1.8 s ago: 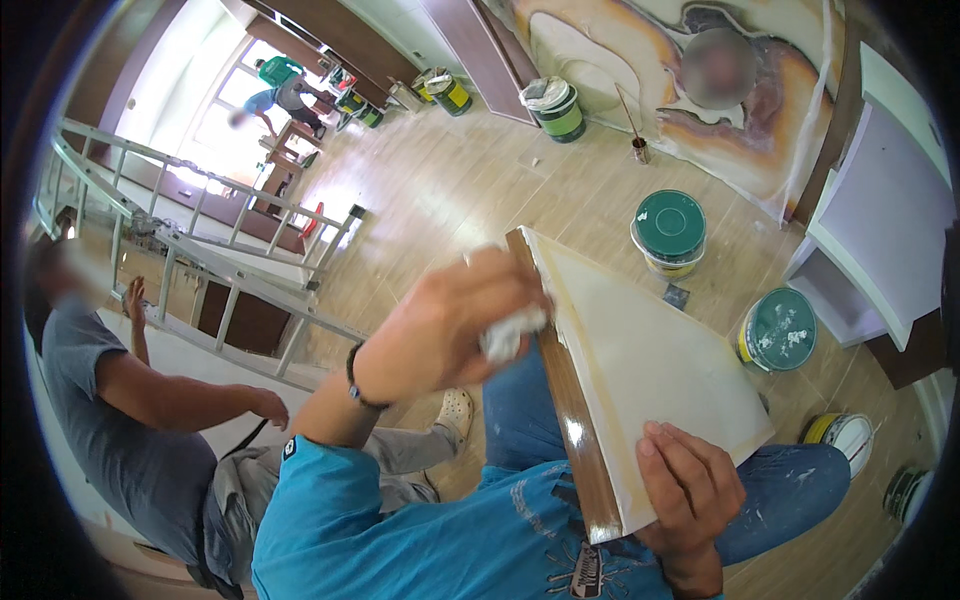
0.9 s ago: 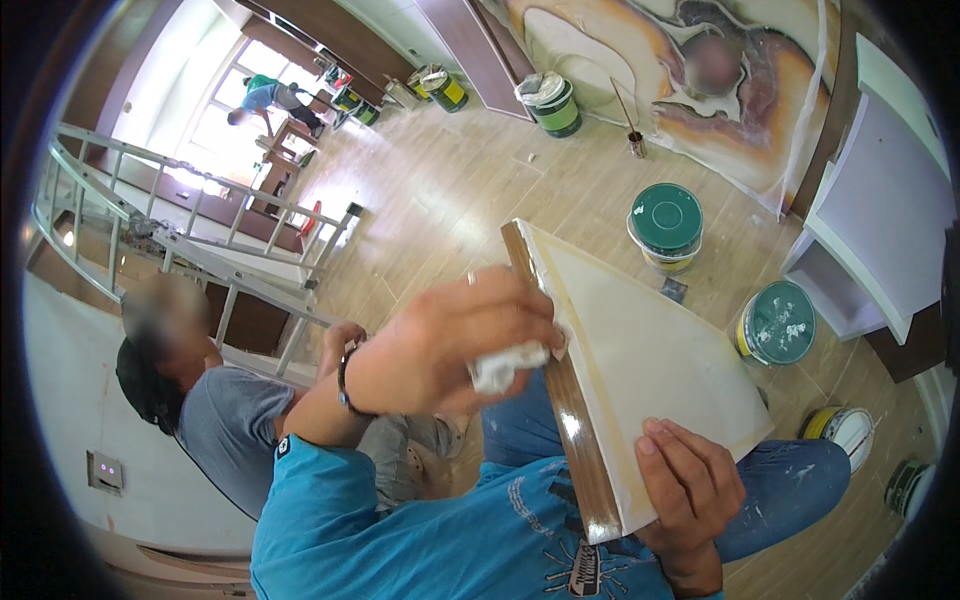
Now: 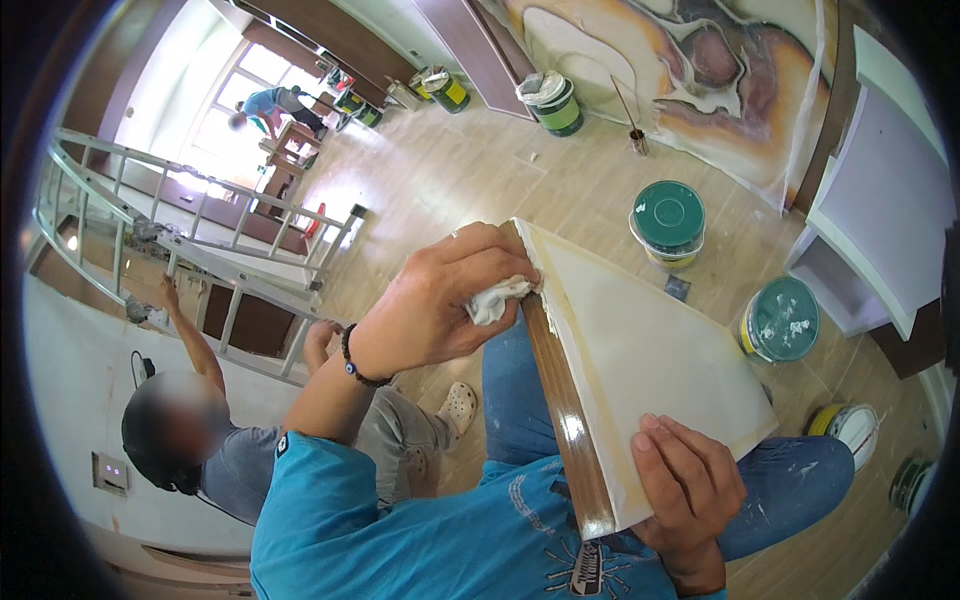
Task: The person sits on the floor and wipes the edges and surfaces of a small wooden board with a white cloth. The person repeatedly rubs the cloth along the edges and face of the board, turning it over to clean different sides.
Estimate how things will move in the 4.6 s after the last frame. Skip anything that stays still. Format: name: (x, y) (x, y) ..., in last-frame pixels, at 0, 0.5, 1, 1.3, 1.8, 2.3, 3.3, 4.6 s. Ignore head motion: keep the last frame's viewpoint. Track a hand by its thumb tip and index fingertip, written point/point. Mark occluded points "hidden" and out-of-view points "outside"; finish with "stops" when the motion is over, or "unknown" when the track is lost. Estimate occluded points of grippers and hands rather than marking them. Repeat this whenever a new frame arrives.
stained white cloth: (497, 300) (502, 320) (503, 347) (498, 317) (499, 330) (497, 285) (501, 327) (493, 275)
left hand: (510, 326)/(538, 299) (513, 327)/(540, 298) (513, 341)/(543, 312) (514, 323)/(539, 295) (510, 326)/(540, 303) (509, 290)/(530, 264) (507, 318)/(530, 288) (502, 282)/(525, 262)

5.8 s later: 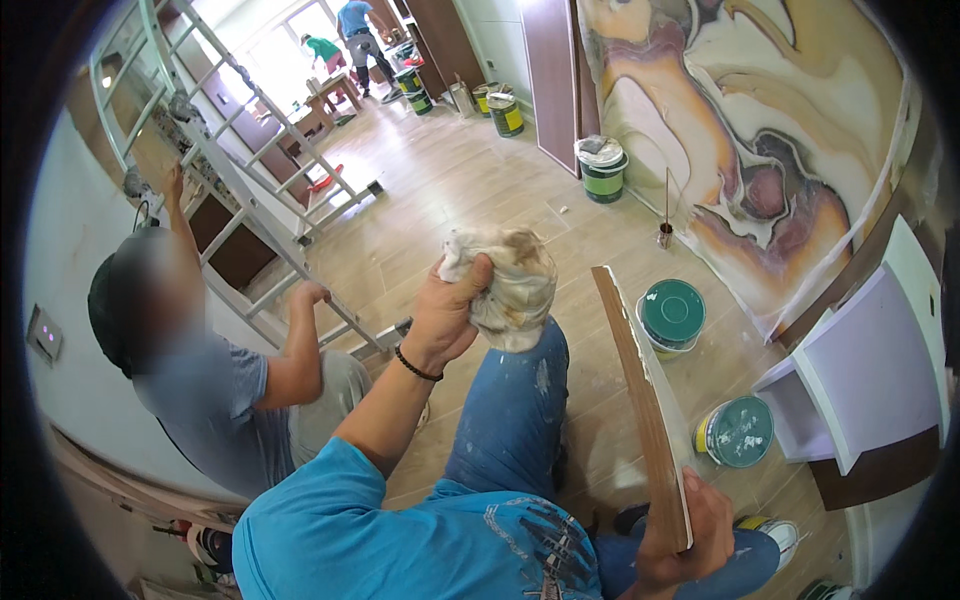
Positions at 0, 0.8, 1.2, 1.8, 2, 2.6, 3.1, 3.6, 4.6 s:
white board with brown wooden edge: (648, 402) (650, 394) (658, 414) (665, 420) (667, 421) (676, 425) (668, 430) (665, 431) (658, 437)
stained white cloth: (507, 285) (499, 308) (572, 303) (576, 319) (572, 314) (547, 323) (542, 322) (539, 317) (551, 315)
left hand: (485, 254)/(500, 235) (478, 232)/(516, 238) (575, 315)/(605, 289) (555, 320)/(601, 304) (568, 312)/(597, 297) (555, 300)/(599, 294) (550, 303)/(593, 295) (547, 289)/(588, 297) (533, 296)/(578, 302)
right hand: (663, 501)/(692, 477) (656, 489)/(686, 473) (638, 505)/(675, 474) (626, 517)/(667, 475) (626, 518)/(666, 476) (651, 516)/(659, 473) (649, 504)/(654, 476) (650, 503)/(653, 478) (618, 509)/(647, 486)

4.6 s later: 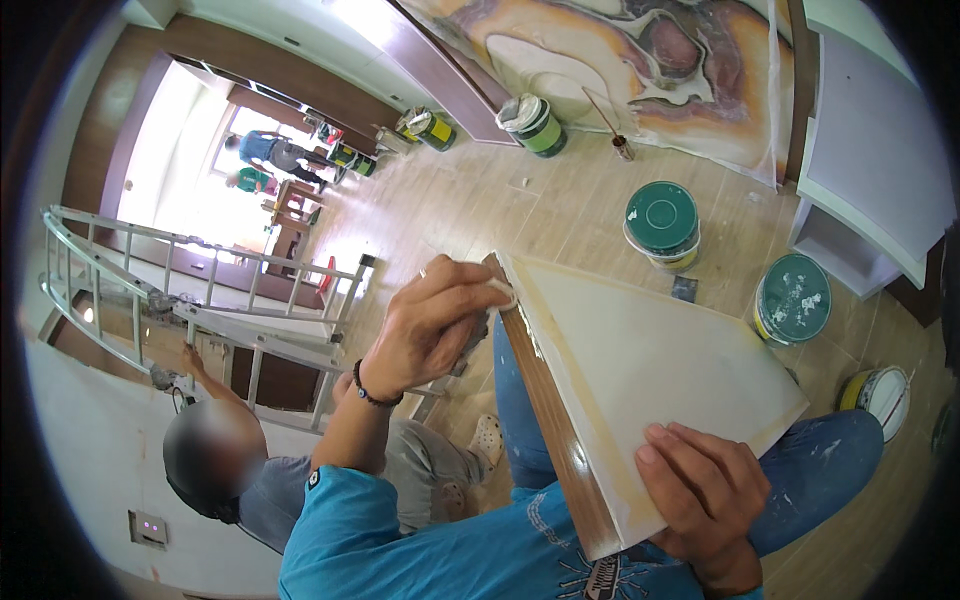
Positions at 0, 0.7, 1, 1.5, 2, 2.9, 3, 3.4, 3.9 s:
stained white cloth: (483, 318) (483, 321) (486, 320) (476, 337) (471, 349) (496, 325) (481, 363) (496, 324) (484, 320)
left hand: (461, 310)/(498, 293) (464, 312)/(497, 298) (461, 318)/(497, 303) (461, 320)/(492, 302) (461, 324)/(492, 306) (468, 333)/(502, 316) (467, 334)/(502, 318) (467, 342)/(500, 319) (468, 337)/(499, 312)
right hand: (627, 487)/(640, 456) (640, 472)/(637, 453) unknown

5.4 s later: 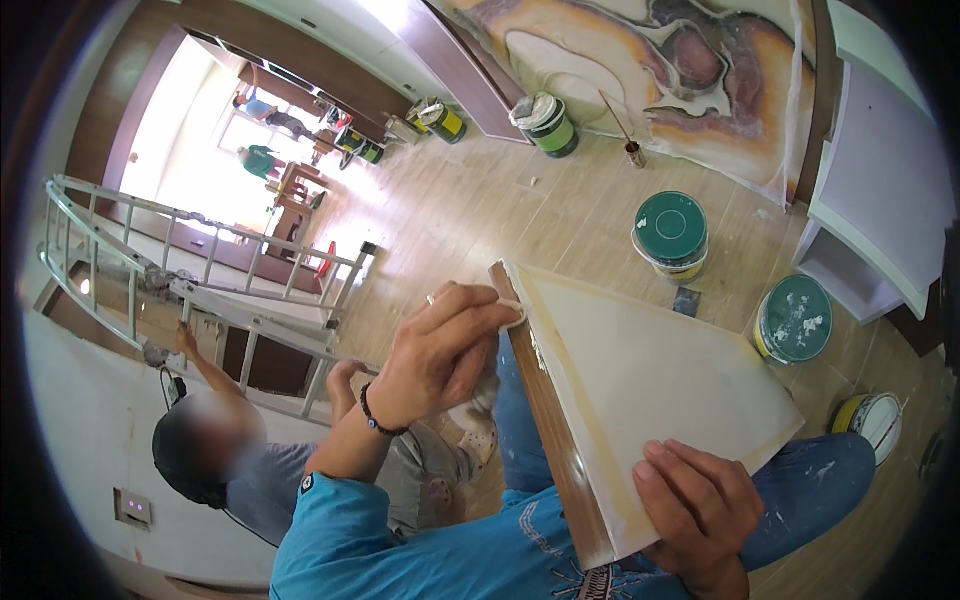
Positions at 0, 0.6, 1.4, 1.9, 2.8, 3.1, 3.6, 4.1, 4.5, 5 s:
stained white cloth: (489, 357) (510, 339) (493, 367) (511, 365) (524, 391) (486, 418) (504, 397) (516, 387) (508, 353) (507, 350)
left hand: (478, 355)/(516, 330) (477, 355)/(513, 330) (473, 346)/(511, 325) (472, 366)/(515, 347) (492, 386)/(534, 369) (485, 380)/(526, 360) (481, 388)/(523, 368) (486, 394)/(522, 371) (484, 391)/(520, 367) (477, 384)/(517, 354)

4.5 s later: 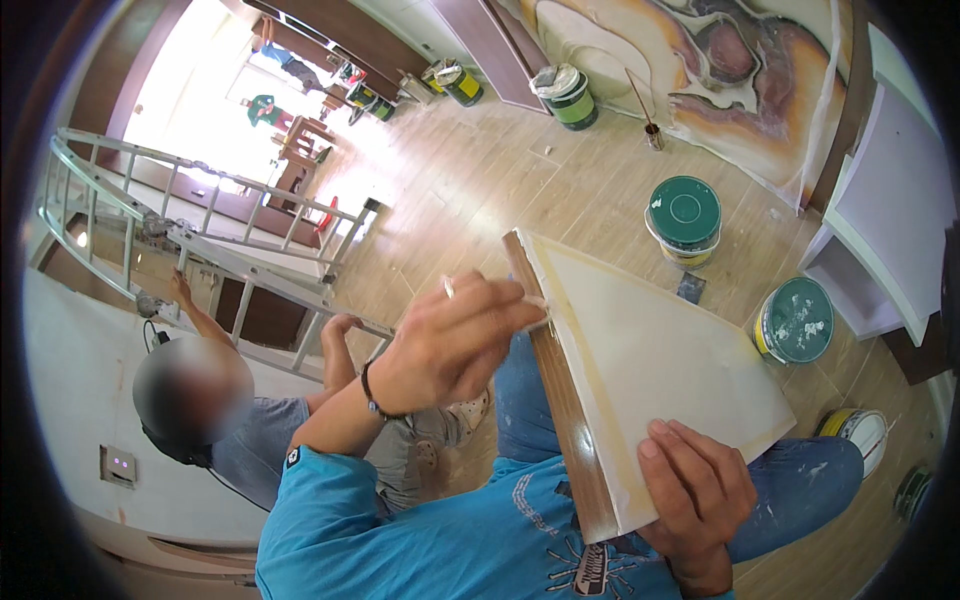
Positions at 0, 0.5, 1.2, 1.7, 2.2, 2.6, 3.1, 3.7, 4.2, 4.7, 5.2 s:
stained white cloth: (525, 315) (523, 312) (523, 343) (530, 353) (531, 350) (521, 322) (519, 334) (524, 345) (524, 337) (521, 330) (484, 391)
right hand: (643, 471)/(641, 449) (633, 482)/(642, 452) (632, 489)/(643, 452) (635, 483)/(642, 450) (640, 470)/(636, 451) (637, 471)/(633, 452) (636, 471)/(631, 452) (635, 472)/(629, 451) (634, 472)/(629, 453) (632, 471)/(629, 450) (642, 471)/(633, 451)

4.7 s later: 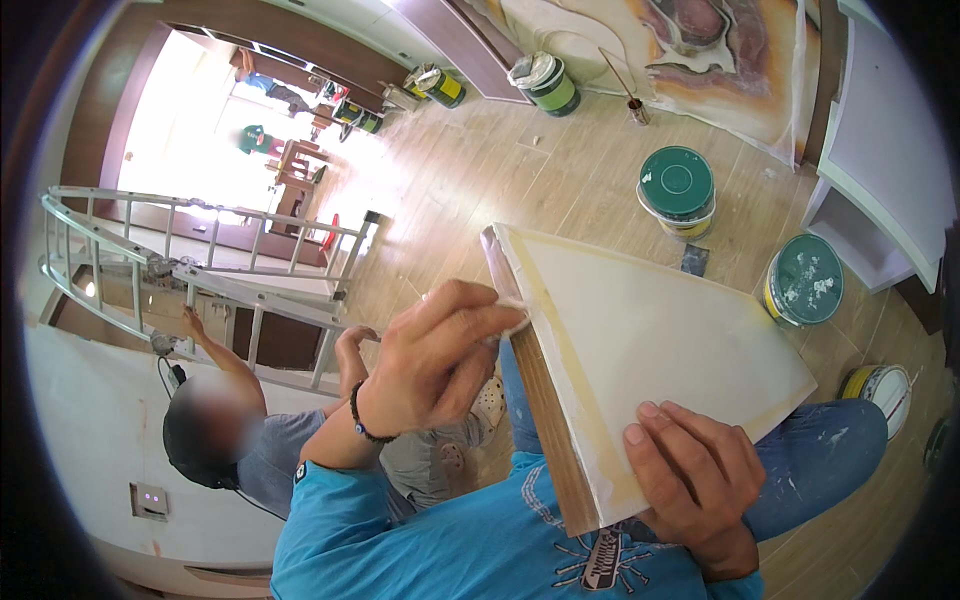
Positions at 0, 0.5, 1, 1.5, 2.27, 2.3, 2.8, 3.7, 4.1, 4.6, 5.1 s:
white board with brown wooden edge: (631, 366) (632, 365) (616, 355) (619, 360) (632, 358) (634, 354) (636, 351) (605, 380) (610, 385) (611, 384) (620, 387)
stained white cloth: (504, 321) (477, 385) (440, 250) (468, 244) (469, 323) (489, 324) (496, 376) (508, 353) (502, 358) (510, 361) (509, 367)
left hand: (476, 350)/(516, 322) (472, 341)/(514, 312) (465, 271)/(479, 235) (465, 272)/(472, 239) (524, 398)/(542, 389) (525, 390)/(544, 378) (503, 304)/(509, 279) (488, 319)/(498, 300) (484, 325)/(496, 304) (495, 321)/(502, 305) (494, 325)/(499, 309)
right hand: (633, 455)/(625, 434) (644, 454)/(631, 434) (642, 468)/(663, 426) (663, 471)/(677, 441) (668, 468)/(689, 448) (669, 467)/(690, 446) (668, 470)/(697, 447) (630, 502)/(632, 471) (636, 502)/(623, 475) (624, 397)/(628, 329) (519, 264)/(539, 295)

